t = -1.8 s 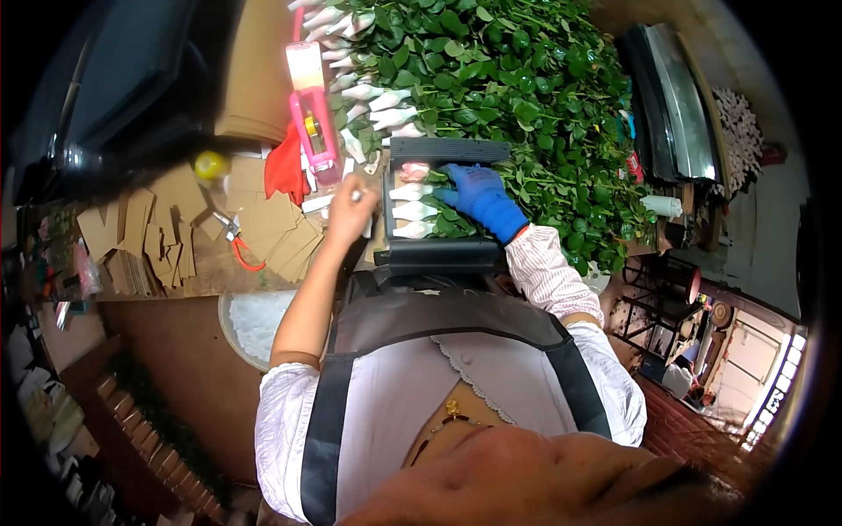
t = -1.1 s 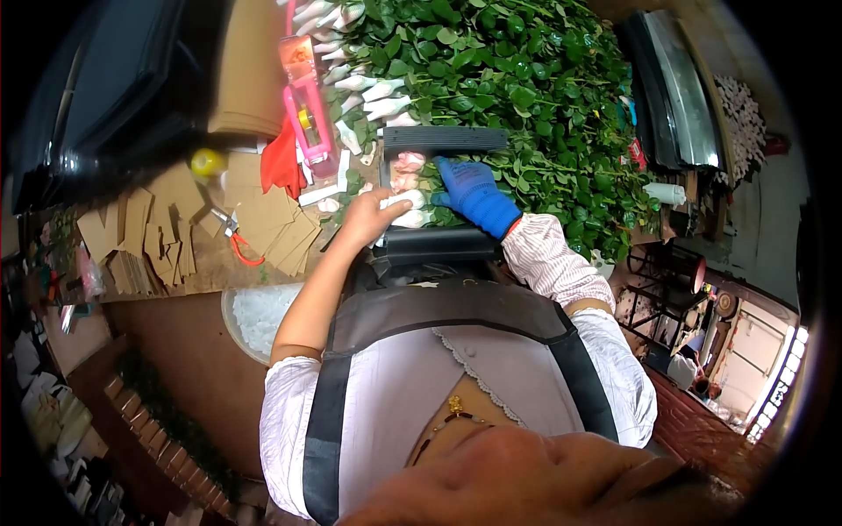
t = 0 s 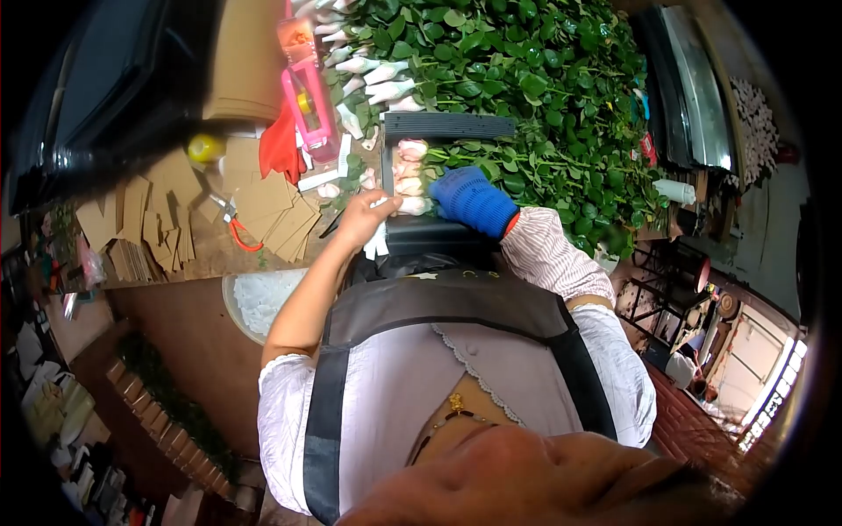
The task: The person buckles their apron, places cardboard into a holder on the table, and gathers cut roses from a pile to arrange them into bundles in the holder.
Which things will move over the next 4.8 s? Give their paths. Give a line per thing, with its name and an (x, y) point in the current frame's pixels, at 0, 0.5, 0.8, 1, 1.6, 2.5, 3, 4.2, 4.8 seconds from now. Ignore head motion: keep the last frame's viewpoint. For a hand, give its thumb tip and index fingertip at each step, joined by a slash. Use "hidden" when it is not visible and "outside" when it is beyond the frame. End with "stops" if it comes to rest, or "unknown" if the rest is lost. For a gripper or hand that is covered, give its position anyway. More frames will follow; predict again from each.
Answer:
black corrugated wrapping sheet: (434, 235) (434, 235) (434, 235) (434, 235) (434, 235) (434, 235) (434, 235) (439, 248) (432, 176)
left hand: (397, 200)/(394, 206) (316, 284)/(308, 274) (392, 204)/(388, 154) (397, 207)/(397, 153) (416, 212)/(399, 157) (417, 180)/(406, 162) (417, 166)/(397, 151) (415, 168)/(397, 156) (403, 182)/(399, 176)
right hand: (441, 207)/(445, 198) (435, 209)/(439, 200) (438, 210)/(446, 199) (431, 210)/(441, 201) (431, 195)/(433, 189) (428, 166)/(436, 156) (430, 163)/(431, 152) (502, 260)/(498, 261) (446, 192)/(454, 159)

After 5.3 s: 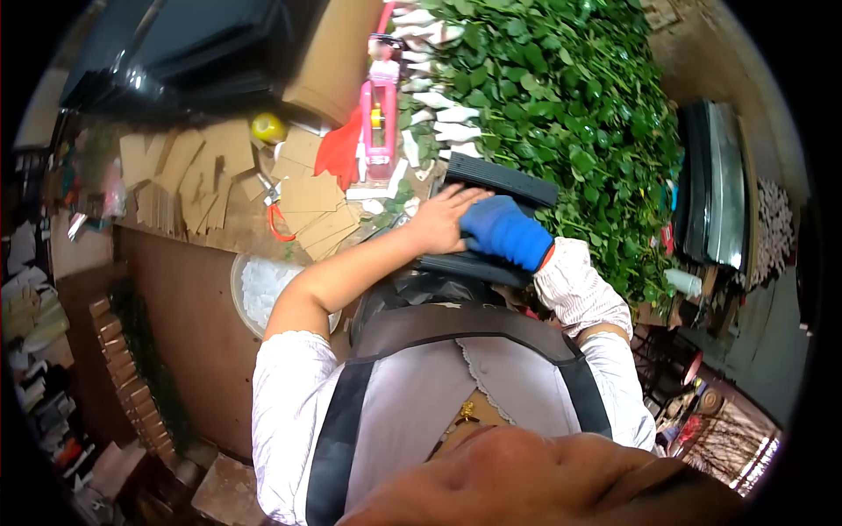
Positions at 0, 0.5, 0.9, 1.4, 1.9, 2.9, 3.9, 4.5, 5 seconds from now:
black corrugated wrapping sheet: (480, 224) (509, 202) (493, 227) (483, 218) stops
small cardboard square: (311, 197) (303, 193) (443, 204) (468, 221) stops
rose with white bud sleeve: hidden hidden hidden hidden hidden hidden (607, 93) (637, 114) (547, 270)
left hand: (475, 239)/(491, 204) (482, 233)/(493, 205) (482, 242)/(491, 206) (454, 228)/(475, 220) (471, 235)/(473, 228) (471, 233)/(477, 227) (470, 232)/(476, 226) (464, 238)/(469, 228) (456, 257)/(471, 227)
right hand: (465, 241)/(465, 228) (317, 190)/(300, 168) (461, 219)/(464, 209) (475, 233)/(489, 242) (562, 49)/(565, 13) (592, 140)/(587, 119) (593, 83)/(596, 71) (668, 139)/(665, 125) (577, 286)/(572, 272)

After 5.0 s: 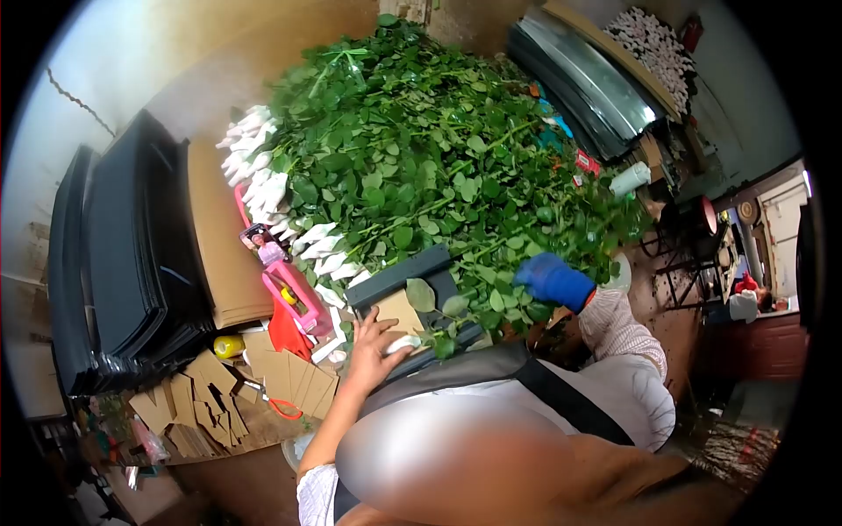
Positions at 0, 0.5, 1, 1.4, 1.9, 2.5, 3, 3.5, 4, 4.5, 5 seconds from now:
rose with white bud sleeve: (489, 305) (468, 307) (474, 312) (473, 318) (473, 312) (473, 306) (471, 305) (472, 317) stops
light green binding strap: (342, 60) (342, 60) (481, 37) (687, 171) hidden hidden hidden hidden hidden hidden hidden
bunch of leafy roses: hidden hidden hidden (335, 90) (333, 86) (366, 142) (364, 170) hidden hidden hidden hidden
rose with white bud sleeve: hidden hidden hidden hidden hidden hidden hidden hidden (388, 147) (412, 161) (396, 151)
right hand: (529, 291)/(517, 284) (353, 77)/(372, 67) (550, 43)/(551, 37) (692, 176)/(699, 178) (337, 79)/(312, 58) (368, 141)/(365, 142) (360, 126)/(342, 111) (409, 143)/(390, 138) (417, 176)/(405, 142) (405, 178)/(393, 166) (404, 144)/(383, 145)

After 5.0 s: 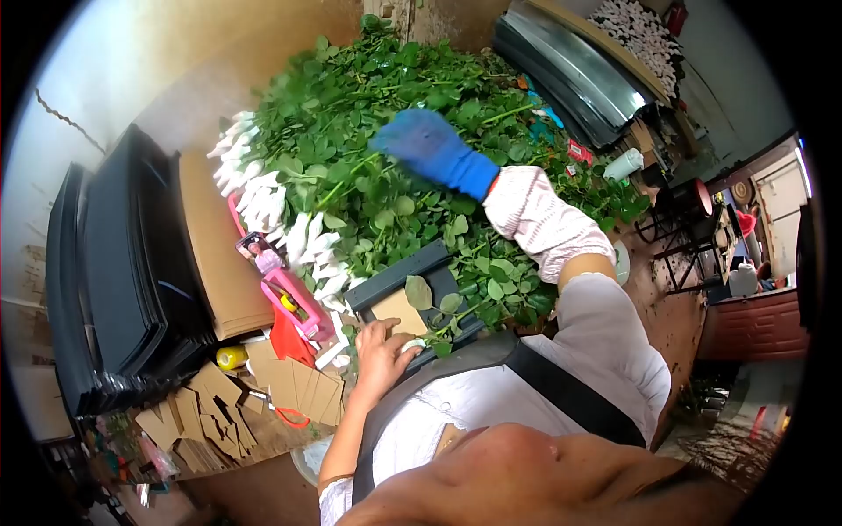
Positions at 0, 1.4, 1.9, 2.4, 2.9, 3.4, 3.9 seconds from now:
rose with white bud sleeve: (388, 151) (474, 301) (477, 300) (472, 296) (473, 304) stops
rose with white bud sleeve: hidden (417, 113) (405, 182) (397, 123) (388, 113) (469, 235) (471, 280)
left hand: (417, 352)/(410, 338) (418, 349)/(413, 325) (418, 349)/(413, 324) (417, 350)/(412, 326) (412, 344)/(412, 326) (403, 342)/(388, 320) (407, 337)/(399, 314)
right hand: (396, 144)/(375, 145) (405, 129)/(393, 113) (455, 133)/(432, 114) (436, 103)/(434, 99) (450, 108)/(440, 97) (537, 202)/(527, 191) (489, 176)/(486, 168)

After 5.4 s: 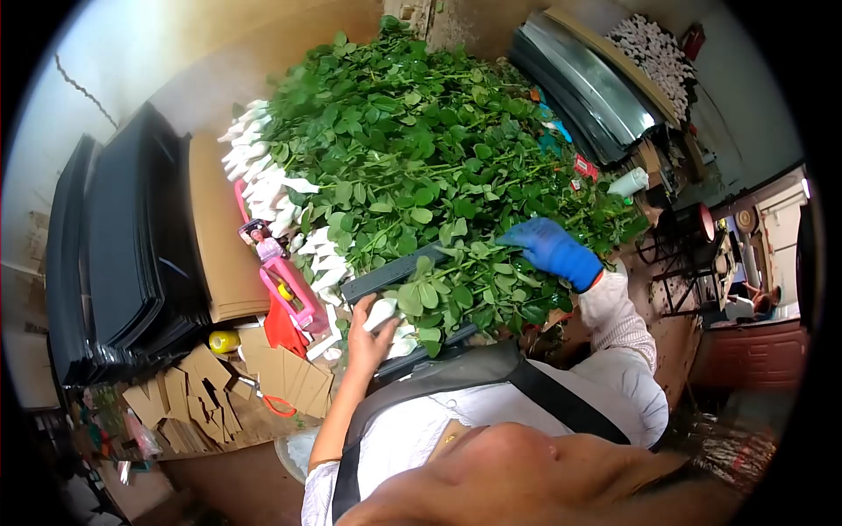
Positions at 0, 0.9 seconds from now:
rose with white bud sleeve: (467, 266) (450, 281)
right hand: (525, 249)/(502, 240) (425, 42)/(408, 40)

